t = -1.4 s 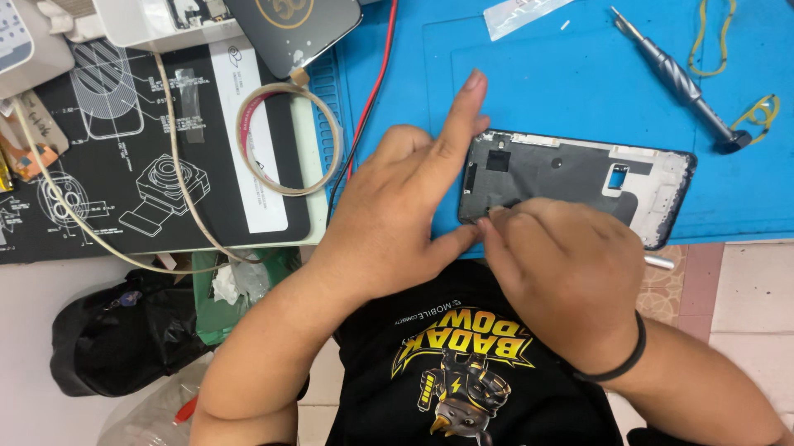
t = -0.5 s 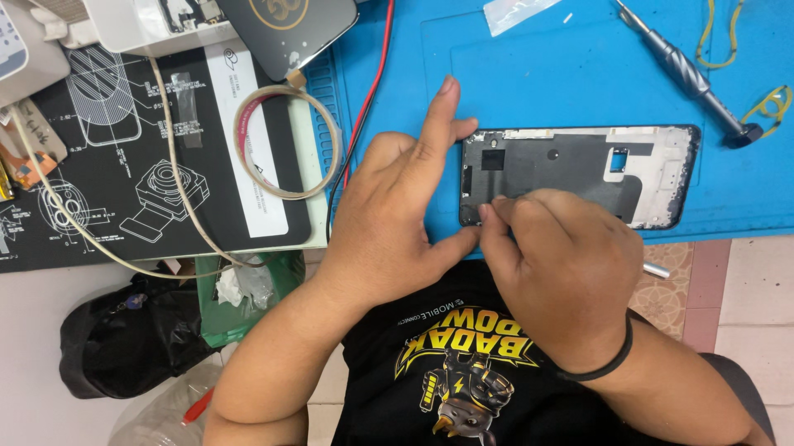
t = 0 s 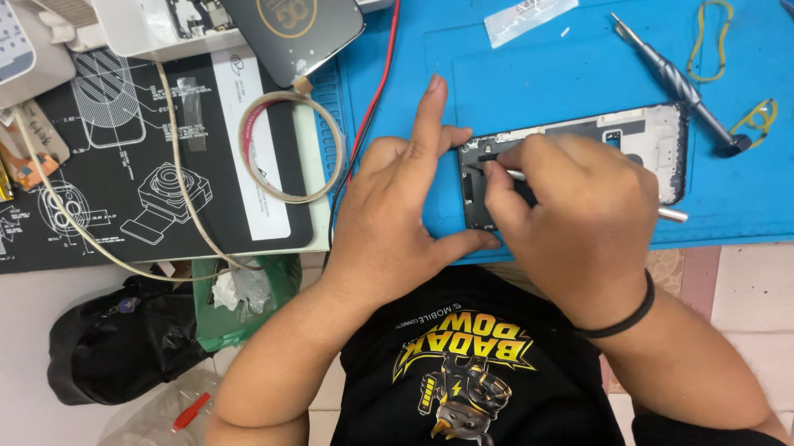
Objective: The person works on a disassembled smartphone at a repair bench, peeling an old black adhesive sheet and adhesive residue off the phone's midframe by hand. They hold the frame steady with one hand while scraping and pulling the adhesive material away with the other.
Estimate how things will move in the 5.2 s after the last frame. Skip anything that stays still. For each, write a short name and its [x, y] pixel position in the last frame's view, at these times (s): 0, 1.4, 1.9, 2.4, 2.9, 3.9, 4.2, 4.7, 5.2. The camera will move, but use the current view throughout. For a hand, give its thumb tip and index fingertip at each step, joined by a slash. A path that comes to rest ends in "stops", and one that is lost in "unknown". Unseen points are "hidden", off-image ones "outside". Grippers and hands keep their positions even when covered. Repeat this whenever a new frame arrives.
black and silver phone midframe: [564, 133] [569, 136] [573, 149] [572, 160] [573, 166] [575, 167] stops
silver-handled scraping tool: [670, 214] [671, 208] [678, 219] [666, 240] [666, 257] [674, 258] [666, 251] [669, 250] [671, 238]
left hand: [490, 249]/[437, 79] [491, 247]/[440, 85] [476, 233]/[441, 83] [474, 229]/[442, 84] [471, 246]/[446, 103] [473, 243]/[447, 100] [471, 244]/[447, 103] [470, 246]/[454, 105] [473, 245]/[458, 116]
right hand: [492, 167]/[516, 175] [488, 174]/[513, 187] [488, 196]/[521, 210] [483, 207]/[508, 218] [493, 225]/[509, 229] [494, 223]/[518, 232] [493, 220]/[515, 228] [490, 220]/[513, 225] [488, 228]/[515, 235]

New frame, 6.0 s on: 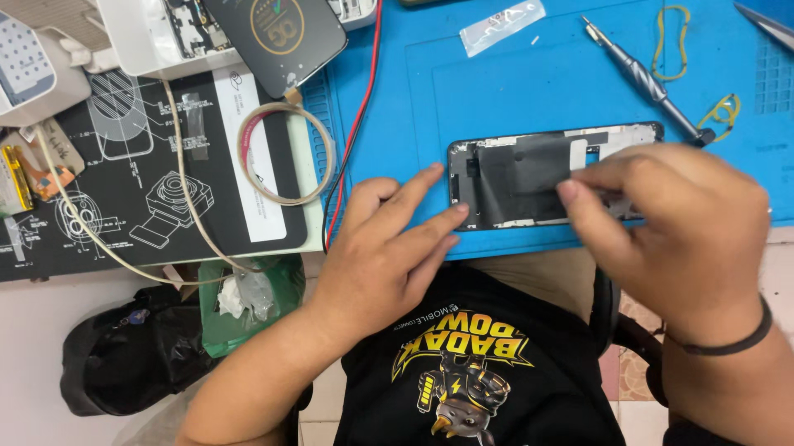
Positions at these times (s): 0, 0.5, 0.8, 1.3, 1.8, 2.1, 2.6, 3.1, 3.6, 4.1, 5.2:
black and silver phone midframe: [552, 175] [550, 179] [558, 178] [540, 184] [504, 202] [500, 217] [497, 221] [498, 222] [499, 222] [502, 222] [503, 228]
silver-handled scraping tool: hidden hidden [780, 152] [760, 239] [693, 157] [637, 147] [635, 143] [635, 137] [638, 124] [644, 129] [640, 143]
left hand: [453, 245]/[467, 203] [440, 251]/[459, 220] [446, 247]/[459, 215] [394, 227]/[367, 252] [460, 190]/[389, 121] [470, 189]/[394, 106] [466, 189]/[401, 114] [467, 189]/[388, 115] [465, 189]/[395, 117] [470, 189]/[407, 120] [475, 209]/[423, 125]
right hand: [558, 184]/[585, 176] [570, 188]/[569, 135] [569, 241]/[564, 131] [514, 241]/[586, 154] [503, 147]/[506, 125] [465, 137]/[488, 137] [458, 142]/[483, 142] [464, 145]/[486, 143] [464, 151]/[486, 143] stops

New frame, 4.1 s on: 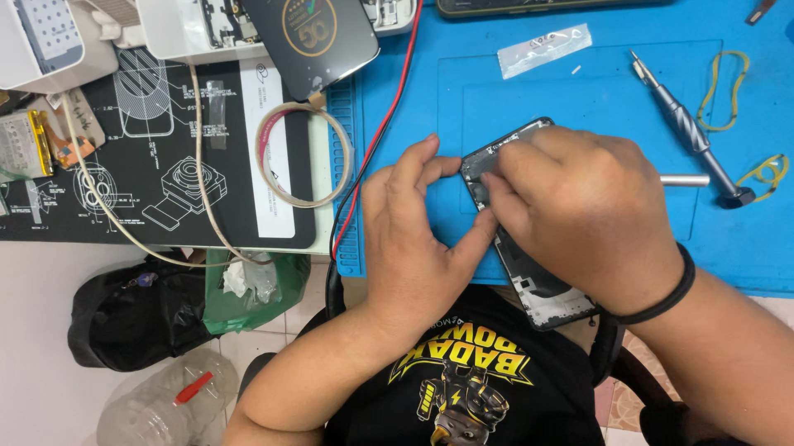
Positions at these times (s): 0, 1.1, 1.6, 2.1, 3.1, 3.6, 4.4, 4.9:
black and silver phone midframe: [515, 254] [515, 260] [514, 267] [516, 162] [535, 207] [533, 212] [523, 180] [528, 188]
silver-handled scraping tool: [682, 181] [676, 194] [685, 219] [683, 238] [706, 287] [739, 297] [704, 241] [715, 253]
left hand: [486, 212]/[430, 138] [489, 235]/[446, 144] [494, 240]/[462, 152] [508, 289]/[479, 167] [508, 283]/[473, 166] [513, 299]/[475, 172] [511, 300]/[502, 200] [511, 300]/[502, 199]
right hand: [489, 181]/[515, 177] [487, 179]/[511, 176] [492, 190]/[514, 194] [496, 206]/[521, 211] [504, 242]/[533, 249] [527, 237]/[556, 245] [512, 220]/[544, 233] [506, 231]/[543, 244]

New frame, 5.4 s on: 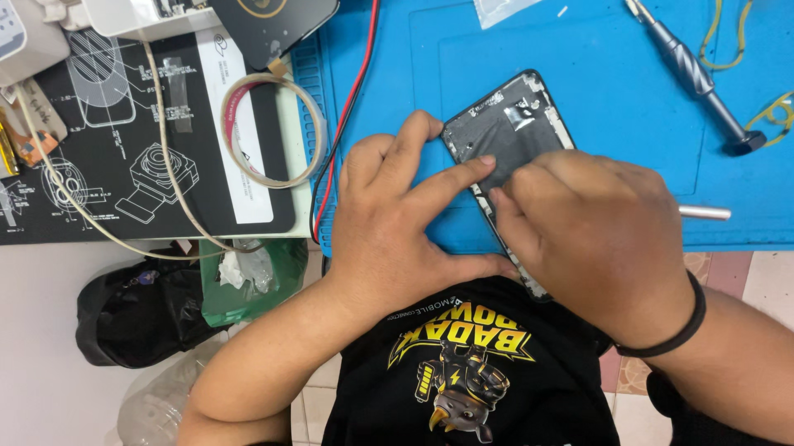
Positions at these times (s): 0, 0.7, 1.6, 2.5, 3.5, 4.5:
black and silver phone midframe: [514, 151] [518, 156] [523, 174] [516, 152] [520, 159] [528, 182]
silver-handled scraping tool: [702, 212] [717, 221] [725, 241] [702, 221] [710, 228] [732, 267]
right hand: [496, 197]/[527, 201] [496, 205]/[529, 211] [504, 221]/[537, 229] [500, 198]/[530, 203] [502, 209]/[535, 215] [511, 239]/[539, 245]

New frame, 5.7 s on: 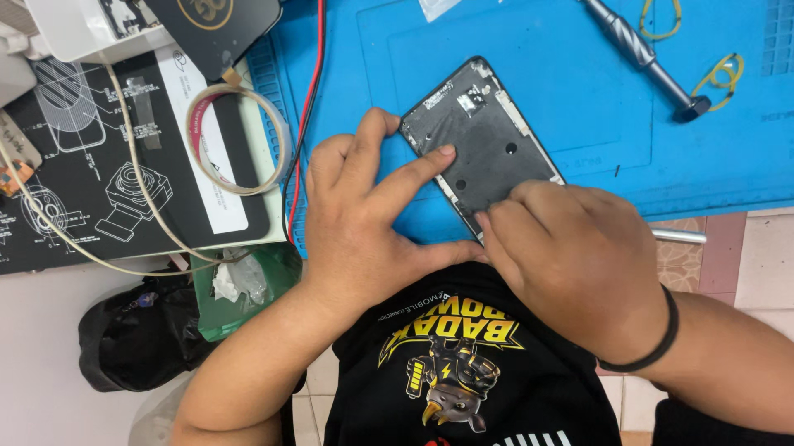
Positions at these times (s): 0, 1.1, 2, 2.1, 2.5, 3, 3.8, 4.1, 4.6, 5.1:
silver-handled scraping tool: [676, 235] [729, 239] [683, 214] [682, 213] [693, 218] [705, 239] [719, 259] [703, 254] [703, 251] [709, 246]
left hand: [474, 251]/[448, 155] [485, 255]/[478, 169] [487, 255]/[476, 177] [486, 255]/[475, 176] [481, 253]/[474, 178] [483, 257]/[475, 178] [488, 267]/[473, 178] stops
right hand: [484, 233]/[509, 234] [520, 261]/[509, 220] [486, 216]/[520, 223] [486, 218]/[519, 223] [486, 225]/[510, 224] [497, 241]/[521, 244] [512, 249]/[541, 256] [505, 249]/[536, 256] [505, 250]/[536, 255] [507, 255]/[528, 250]

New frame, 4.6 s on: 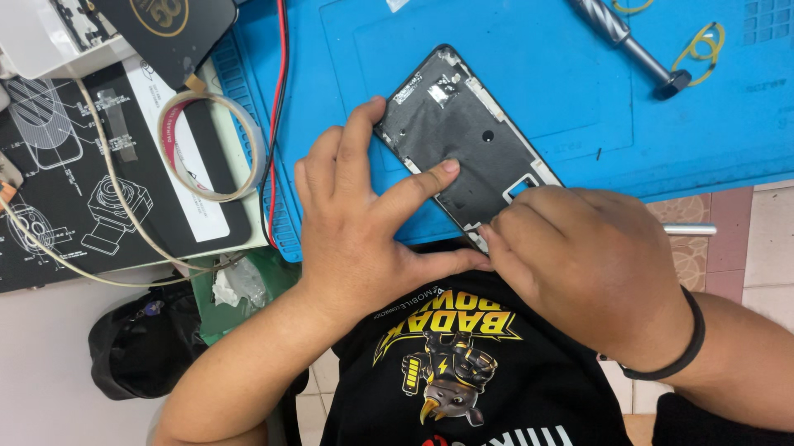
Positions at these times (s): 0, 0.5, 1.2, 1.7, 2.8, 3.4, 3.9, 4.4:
silver-handled scraping tool: [687, 229] [692, 224] [685, 251] [696, 249] [714, 238] [719, 235] [700, 159] [774, 179]
left hand: [480, 259]/[452, 168] [479, 262]/[451, 170] [481, 259]/[451, 168] [476, 260]/[445, 170] [479, 260]/[447, 168] [478, 261]/[446, 169] [481, 268]/[446, 168] [471, 300]/[456, 188]
right hand: [489, 240]/[520, 243] [492, 245]/[511, 238] [493, 253]/[510, 248] [490, 261]/[505, 252] [519, 275]/[526, 266] [521, 280]/[532, 271] [535, 279]/[552, 261] [564, 249]/[544, 211]

